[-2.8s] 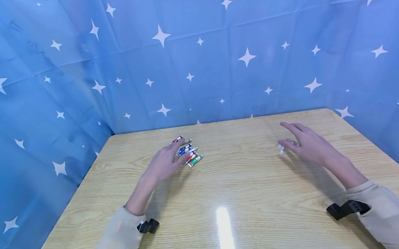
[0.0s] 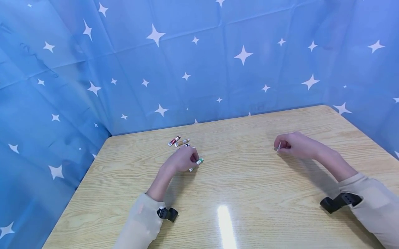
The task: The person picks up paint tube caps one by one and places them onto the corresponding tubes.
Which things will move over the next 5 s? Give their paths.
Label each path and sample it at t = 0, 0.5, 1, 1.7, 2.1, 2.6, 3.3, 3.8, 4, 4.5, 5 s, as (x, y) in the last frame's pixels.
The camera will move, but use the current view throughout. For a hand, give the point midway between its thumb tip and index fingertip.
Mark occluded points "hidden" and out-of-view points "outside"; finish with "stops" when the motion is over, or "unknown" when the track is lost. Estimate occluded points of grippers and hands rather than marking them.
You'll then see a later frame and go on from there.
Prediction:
green paint tube: (197, 164) (198, 166) (200, 163) (202, 156) (203, 154) (207, 148) (211, 147) (217, 149) stops
small white tube cap: hidden hidden hidden (265, 139) (259, 139) (253, 137) (237, 140) (230, 143) stops
left hand: (203, 164) (203, 167) (203, 167) (207, 159) (208, 156) (213, 151) (217, 150) (223, 152) (224, 153) stops
right hand: (281, 151) (285, 151) (283, 149) (271, 140) (265, 139) (260, 139) (245, 141) (237, 144) stops

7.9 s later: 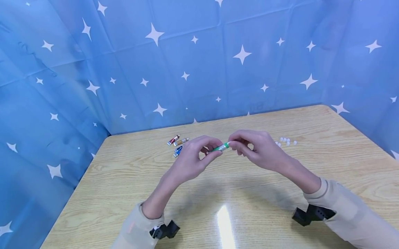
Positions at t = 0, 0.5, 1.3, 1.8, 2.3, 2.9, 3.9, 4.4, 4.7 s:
green paint tube: (221, 148) (220, 147) (221, 150) (221, 150) (219, 149) (214, 145) (204, 150) (199, 155) (197, 158)
small white tube cap: (229, 143) (229, 143) (230, 145) (230, 147) (228, 144) (222, 140) (209, 146) (204, 151) (202, 153)
left hand: (227, 151) (226, 151) (227, 153) (228, 153) (225, 151) (221, 149) (210, 155) (204, 159) (202, 161)
right hand: (235, 146) (233, 145) (236, 148) (236, 148) (234, 146) (235, 142) (242, 138) stops

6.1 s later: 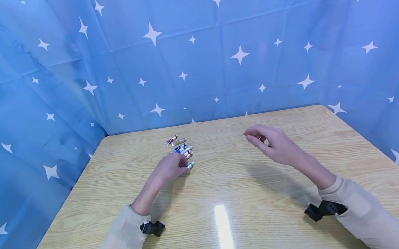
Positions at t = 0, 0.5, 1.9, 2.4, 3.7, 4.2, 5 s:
small white tube cap: (277, 145) (277, 145) (277, 145) (277, 145) (276, 145) (274, 141) (261, 137)
left hand: (193, 171) (193, 163) (193, 158) (192, 160) (191, 164) (192, 163) (198, 159)
right hand: (252, 138) (255, 135) (272, 130) (277, 134) (280, 145) (279, 141) (267, 138)

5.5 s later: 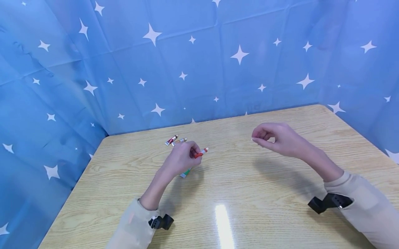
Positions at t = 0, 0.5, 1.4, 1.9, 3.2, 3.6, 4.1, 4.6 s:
orange-red paint tube: (200, 154) (206, 150) (218, 153) (223, 156) stops
small white tube cap: (253, 139) (248, 139) (238, 146) (235, 149) (235, 154) stops
left hand: (204, 158) (210, 153) (223, 157) (227, 160) stops
right hand: (259, 141) (255, 141) (245, 149) (243, 152) (241, 157) (241, 152) (242, 155) (242, 156)

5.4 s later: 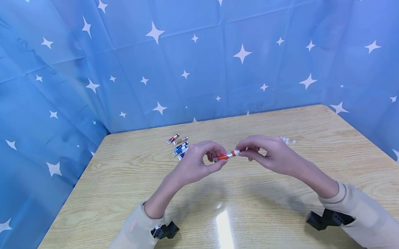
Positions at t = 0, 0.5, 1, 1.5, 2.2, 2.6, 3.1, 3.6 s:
orange-red paint tube: (224, 156) (225, 157) (227, 159) (227, 158) (224, 155) (217, 151) (206, 149) (198, 153)
small white tube cap: (237, 151) (237, 151) (239, 153) (239, 153) (236, 152) (228, 145) (215, 143) (206, 148)
left hand: (230, 160) (231, 161) (233, 163) (233, 163) (230, 158) (223, 154) (213, 153) (205, 158)
right hand: (244, 155) (244, 155) (244, 156) (244, 156) (242, 156) (242, 152) (246, 146) (247, 145)

